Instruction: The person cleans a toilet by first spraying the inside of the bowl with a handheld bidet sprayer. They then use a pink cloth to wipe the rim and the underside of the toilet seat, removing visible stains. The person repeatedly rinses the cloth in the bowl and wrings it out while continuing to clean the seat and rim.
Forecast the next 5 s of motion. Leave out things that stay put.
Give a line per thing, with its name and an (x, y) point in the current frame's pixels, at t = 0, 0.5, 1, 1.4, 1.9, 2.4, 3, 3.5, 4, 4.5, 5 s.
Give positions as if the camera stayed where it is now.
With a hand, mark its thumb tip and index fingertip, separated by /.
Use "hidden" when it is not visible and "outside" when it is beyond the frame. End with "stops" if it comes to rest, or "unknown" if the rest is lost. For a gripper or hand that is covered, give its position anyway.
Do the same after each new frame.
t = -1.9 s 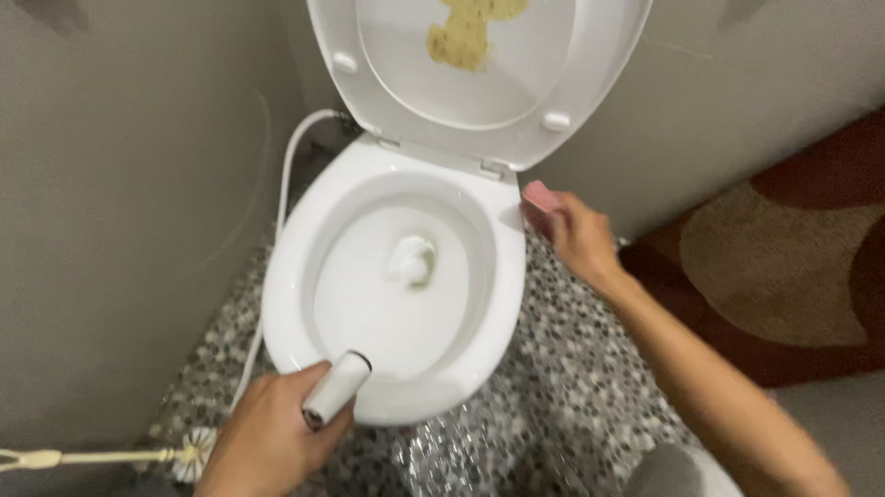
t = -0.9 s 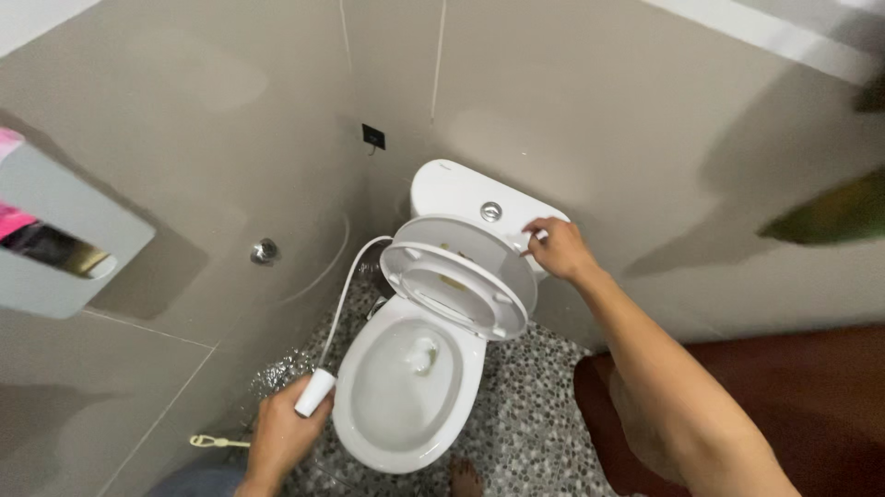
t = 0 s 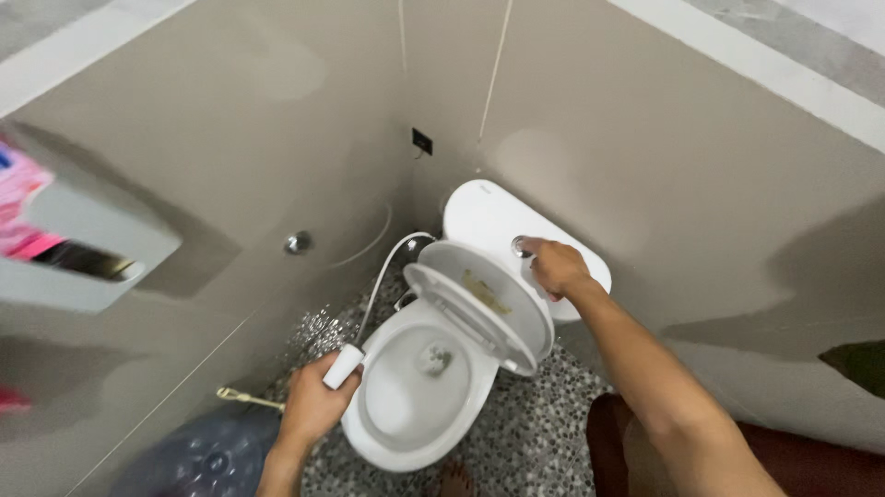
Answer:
white handheld bidet sprayer: (340, 369) (261, 408) (214, 462) (183, 488) outside (243, 453) (259, 466) (267, 467) (262, 461) (259, 468) (253, 472)
pink cloth: (572, 427) outside outside outside outside outside (342, 407) (362, 409) (363, 399) (354, 407) (370, 412)
left hand: (355, 373)/(354, 363) (277, 415)/(279, 397) (227, 472)/(228, 454) outside/(192, 485) outside (243, 475)/(250, 456) (254, 494)/(263, 468) (260, 492)/(264, 469) (256, 484)/(262, 465) (256, 491)/(260, 474) outside/(252, 483)
right hand: (541, 265)/(529, 250) (608, 488)/(580, 464) outside outside outside outside (376, 418)/(364, 395) (382, 408)/(373, 393) (360, 409)/(379, 376) (356, 415)/(367, 387) (413, 398)/(378, 407)

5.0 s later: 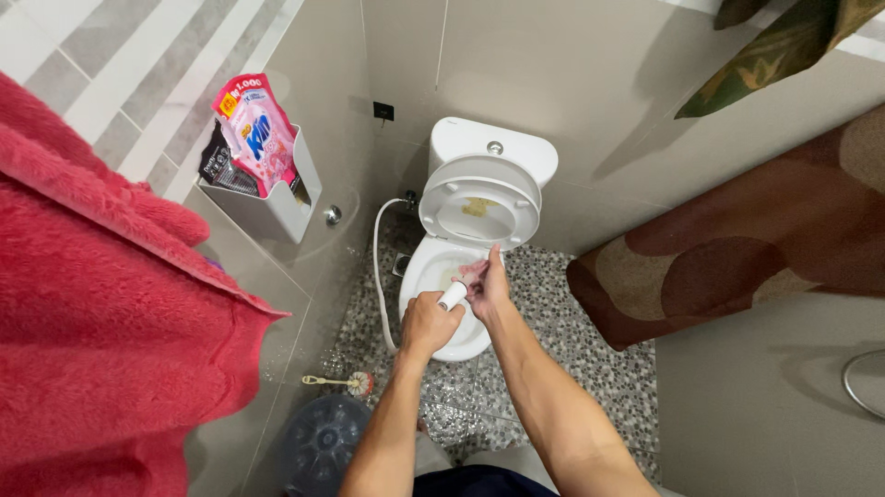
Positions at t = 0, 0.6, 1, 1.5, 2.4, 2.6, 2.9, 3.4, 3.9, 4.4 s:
right hand: (496, 247)/(476, 267) (469, 257)/(465, 255) (494, 237)/(475, 255) (511, 244)/(484, 252) (510, 246)/(488, 261) (500, 236)/(488, 259) (478, 230)/(475, 249) (502, 238)/(486, 251) (501, 251)/(475, 249) (501, 242)/(481, 251)

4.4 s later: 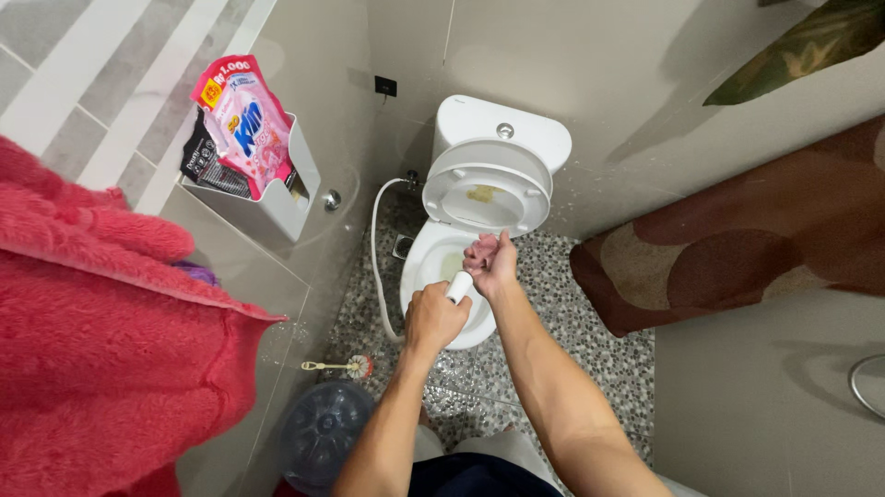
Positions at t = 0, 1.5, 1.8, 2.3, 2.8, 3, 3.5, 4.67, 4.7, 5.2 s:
white handheld bidet sprayer: (458, 289) (557, 96) (586, 70) (587, 107) (500, 202) (508, 208) (502, 274) (442, 384) (441, 386) (451, 389)
pink cloth: (483, 253) (584, 131) (563, 100) (546, 130) (599, 164) (621, 203) (641, 321) (652, 446) (653, 447) (620, 425)
left hand: (466, 297)/(455, 300) (522, 145)/(511, 145) (552, 125)/(539, 131) (552, 166)/(541, 171) (481, 235)/(464, 244) (486, 242)/(469, 248) (481, 288)/(467, 288) (426, 370)/(412, 360) (423, 372)/(408, 361) (430, 372)/(417, 362)
right hand: (506, 229)/(485, 238) (582, 120)/(573, 125) (566, 93)/(563, 103) (551, 146)/(534, 141) (603, 157)/(596, 154) (625, 197)/(620, 195) (650, 315)/(640, 312) (668, 443)/(657, 431) (669, 443)/(657, 431) (636, 422)/(627, 407)

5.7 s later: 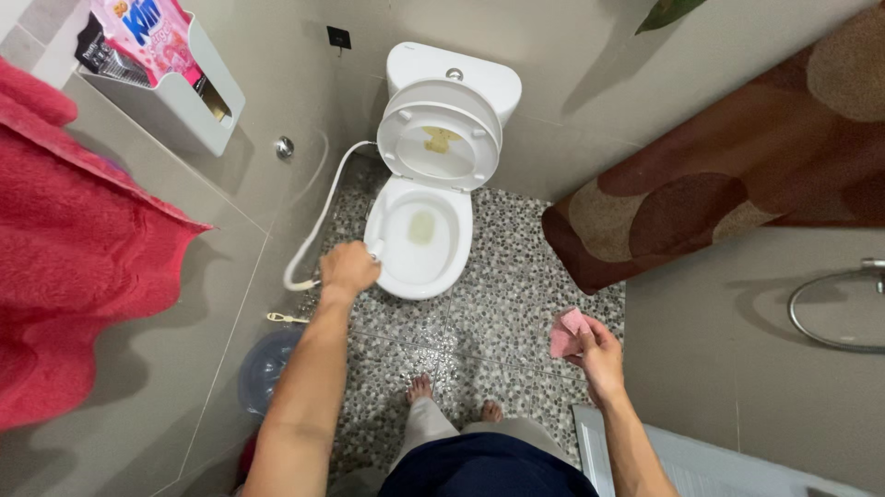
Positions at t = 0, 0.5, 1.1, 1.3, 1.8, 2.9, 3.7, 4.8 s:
white handheld bidet sprayer: (373, 251) (372, 263) (316, 116) (289, 91) (285, 102) (290, 114) stops
pink cloth: (568, 334) (566, 289) (509, 227) (509, 216) (474, 212) (499, 106) (547, 154) (561, 168)
left hand: (377, 266)/(368, 265) (372, 276)/(365, 270) (321, 127)/(309, 111) (297, 106)/(286, 89) (283, 114)/(279, 100) (465, 63)/(460, 58) outside outside
right hand: (583, 328)/(574, 317) (578, 281)/(568, 274) (521, 213)/(513, 210) (518, 204)/(511, 202) (485, 199)/(480, 201) (509, 91)/(496, 95) (555, 136)/(541, 143) (577, 145)/(556, 154)

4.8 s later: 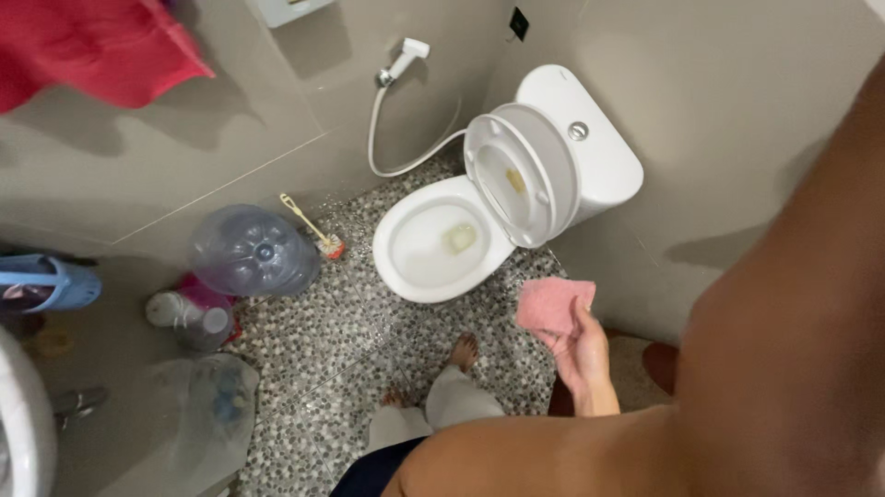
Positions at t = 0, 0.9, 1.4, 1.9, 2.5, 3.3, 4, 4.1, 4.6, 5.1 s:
pink cloth: (553, 305) (595, 196) (615, 274) (488, 200) (515, 266) (516, 330) (427, 321) (384, 328) (175, 426) (219, 434)
white toilet seat: (507, 181) (517, 186) (499, 195) (485, 192) (477, 198) (508, 193) (451, 229) stops
left hand: (756, 495)/(691, 197) (538, 201)/(537, 171) (493, 219)/(492, 195) (448, 223)/(478, 199) (446, 233)/(475, 212) (500, 193)/(527, 168) (420, 295)/(432, 313) (365, 303)/(388, 320) (167, 403)/(214, 391) (184, 453)/(205, 427)
right hand: (584, 299)/(564, 290) (594, 222)/(584, 193) (633, 270)/(618, 266) (491, 221)/(486, 210) (523, 268)/(510, 267) (520, 335)/(523, 329) (436, 331)/(426, 308) (395, 333)/(392, 310) (178, 461)/(146, 438) (238, 428)/(248, 412)

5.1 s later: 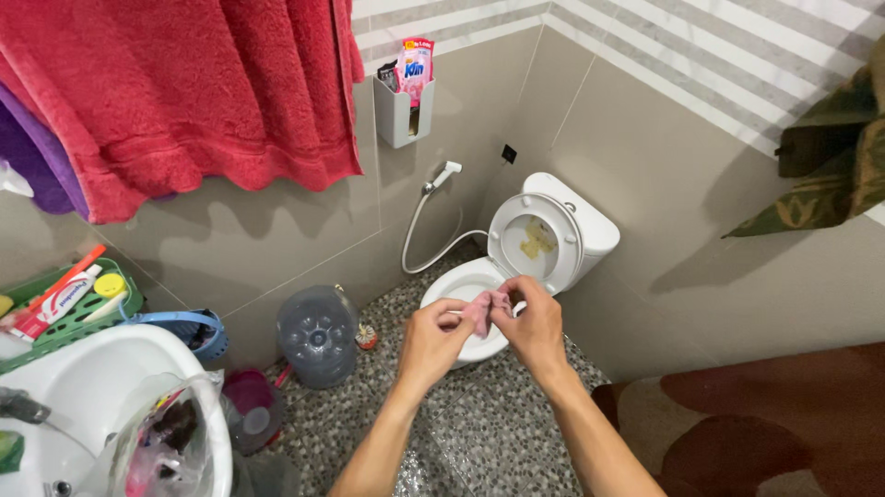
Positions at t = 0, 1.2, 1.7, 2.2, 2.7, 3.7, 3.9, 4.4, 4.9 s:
pink cloth: (484, 311) (462, 274) (462, 282) (445, 362) (468, 373) (508, 387) (536, 360) (530, 314) (524, 354)
left hand: (473, 317)/(469, 314) (459, 267)/(454, 268) (458, 283)/(454, 283) (444, 364)/(443, 353) (469, 383)/(468, 366) (493, 370)/(494, 365) (468, 363)/(467, 358) (431, 364)/(430, 359) (409, 361)/(408, 354)
right hand: (493, 307)/(500, 293) (475, 259)/(466, 277) (471, 270)/(465, 294) (451, 370)/(450, 367) (478, 368)/(469, 367) (509, 385)/(505, 380) (541, 359)/(546, 354) (525, 323)/(526, 312) (514, 362)/(528, 348)

